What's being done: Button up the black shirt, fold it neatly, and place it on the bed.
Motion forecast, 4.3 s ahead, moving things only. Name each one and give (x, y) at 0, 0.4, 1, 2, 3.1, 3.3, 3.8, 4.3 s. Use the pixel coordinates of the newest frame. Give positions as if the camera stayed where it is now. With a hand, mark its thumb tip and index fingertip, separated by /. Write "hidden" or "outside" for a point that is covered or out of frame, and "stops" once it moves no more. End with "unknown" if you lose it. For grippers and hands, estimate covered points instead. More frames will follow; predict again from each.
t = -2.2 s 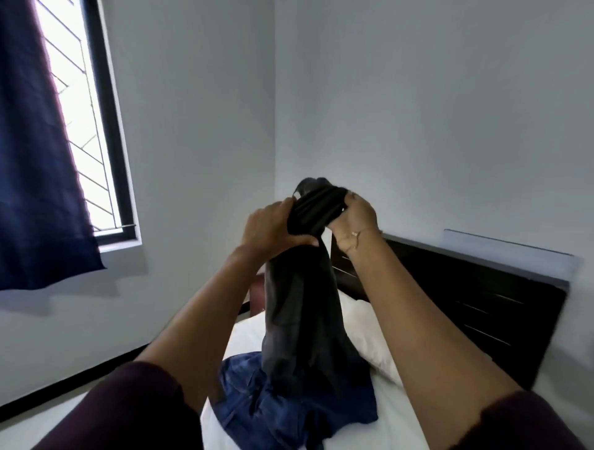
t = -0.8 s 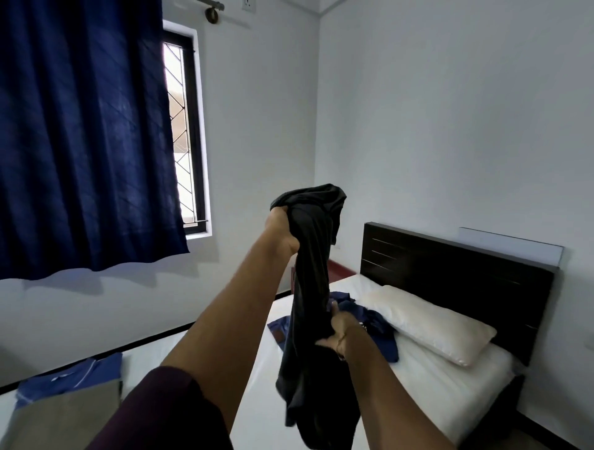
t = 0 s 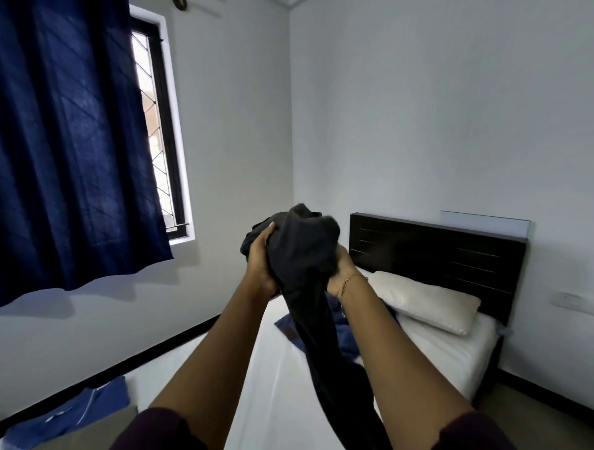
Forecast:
black polo shirt: (311, 297) (298, 318) (281, 336) (338, 333) (359, 445) outside outside outside
left hand: (279, 225)/(301, 233) (281, 218)/(292, 226) (232, 244)/(210, 252) (311, 341)/(324, 322) (259, 258)/(255, 253) (232, 270)/(228, 262) (84, 356)/(90, 339) outside/(30, 372)
right hand: (325, 229)/(311, 237) (341, 237)/(333, 239) (338, 201)/(321, 206) (362, 205)/(347, 217) (424, 298)/(412, 297) (407, 317)/(394, 310) (408, 412)/(391, 394) (447, 415)/(437, 391)

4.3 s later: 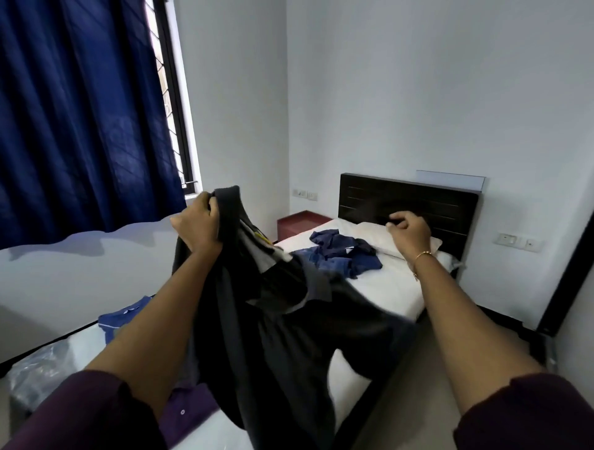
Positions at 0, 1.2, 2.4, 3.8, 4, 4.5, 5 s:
black polo shirt: (274, 339) (261, 316) (291, 347) (331, 306) (324, 283) (313, 277) (312, 277)
left hand: (208, 196)/(214, 205) (190, 187)/(200, 188) (195, 199)/(200, 202) (293, 226)/(284, 228) (288, 238)/(283, 236) (298, 257)/(292, 259) (303, 271)/(298, 267)
right hand: (384, 232)/(382, 227) (319, 247)/(317, 247) (358, 230)/(358, 225) (374, 219)/(368, 213) (350, 235)/(345, 229) (312, 255)/(316, 248) (313, 259)/(313, 261)

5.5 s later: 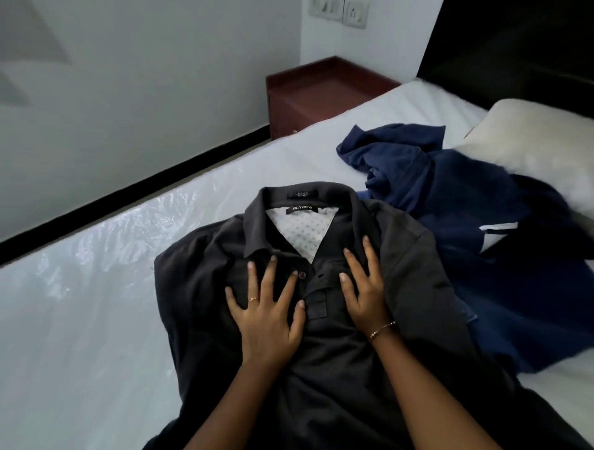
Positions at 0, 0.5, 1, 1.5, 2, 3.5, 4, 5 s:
black polo shirt: (325, 348) (317, 360) (314, 353) (309, 350) (305, 354) (306, 356) (313, 352) (302, 352)
left hand: (300, 298)/(295, 271) (303, 266)/(304, 269) (294, 263)/(295, 259) (298, 269)/(292, 266) (295, 273)/(299, 270) (280, 259)/(277, 249) (292, 237)/(283, 246) (302, 259)/(305, 253)
right hand: (343, 260)/(343, 249) (321, 279)/(319, 272) (306, 259)/(315, 257) (315, 266)/(311, 254) (304, 271)/(305, 256) (319, 262)/(338, 245) (327, 264)/(357, 237) (310, 266)/(312, 261)

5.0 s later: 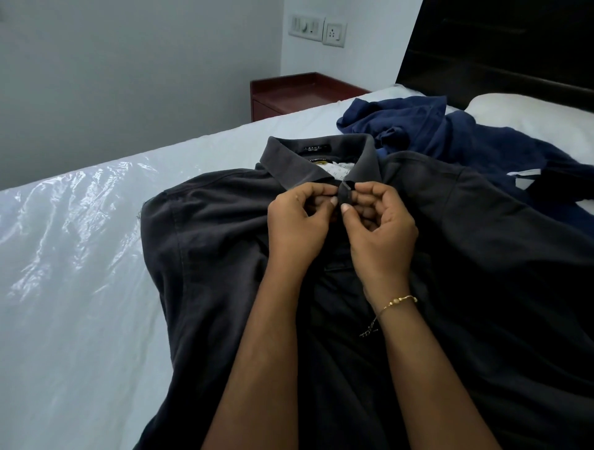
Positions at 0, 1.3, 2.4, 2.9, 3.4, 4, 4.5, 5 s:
black polo shirt: (339, 311) (338, 316) (364, 311) outside hidden hidden hidden hidden
left hand: (332, 200)/(338, 188) (328, 200)/(336, 200) (222, 211)/(203, 196) unknown
right hand: (344, 204)/(352, 189) (339, 208)/(351, 192) (308, 260)/(302, 240) outside unknown

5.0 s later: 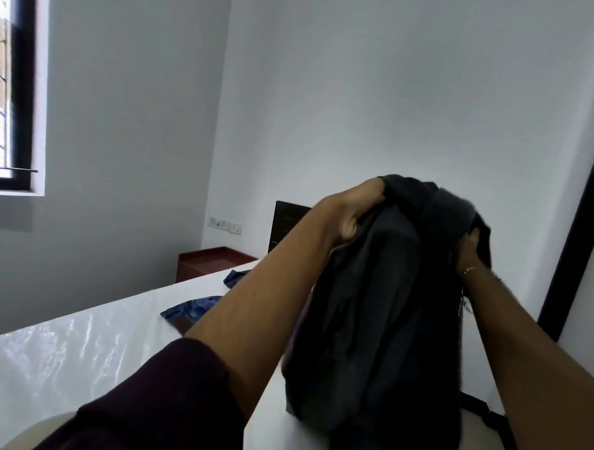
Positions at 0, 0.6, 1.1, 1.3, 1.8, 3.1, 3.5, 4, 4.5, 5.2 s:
black polo shirt: (390, 320) (259, 378) (209, 347) (189, 356) (227, 357) (220, 373) (212, 378) (216, 378) (216, 380) (221, 382)
left hand: (398, 194)/(411, 208) (208, 318)/(211, 323) (123, 304)/(114, 301) (127, 325)/(117, 322) (123, 356)/(120, 361) (134, 383)/(119, 381) (121, 379)/(114, 367) (182, 428)/(185, 385) outside/(273, 424) outside
right hand: (427, 220)/(451, 216) (304, 280)/(303, 277) (216, 270)/(221, 249) (187, 283)/(188, 278) (149, 378)/(153, 359) (152, 410)/(167, 381) (152, 416)/(169, 411) (247, 426)/(266, 411) (294, 437)/(313, 427) (294, 439)/(303, 423)

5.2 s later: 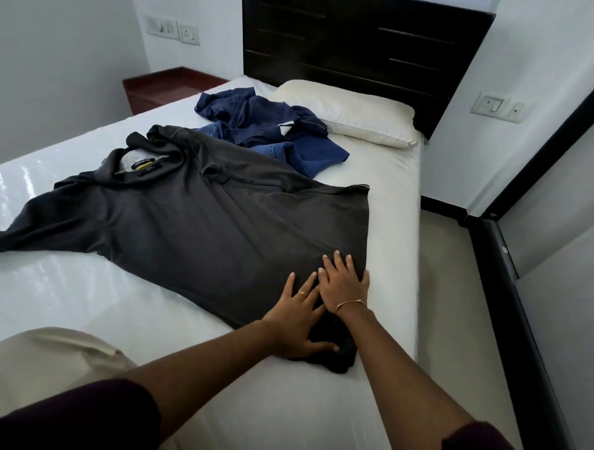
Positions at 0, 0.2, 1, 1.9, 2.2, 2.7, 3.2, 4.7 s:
black polo shirt: (227, 227) (232, 226) (231, 225) (204, 229) (190, 229) (226, 223) (240, 226) (198, 194)
left hand: (337, 345)/(341, 293) (335, 319)/(339, 294) (49, 230)/(46, 237) outside outside (62, 168)/(77, 166) (98, 229)/(89, 220) (124, 217)/(99, 192)
right hand: (321, 268)/(326, 252) (316, 248)/(323, 253) (101, 252)/(89, 228) (43, 240)/(50, 239) (3, 257)/(35, 220) (135, 195)/(176, 209) (183, 219)/(189, 210) (106, 163)/(106, 150)

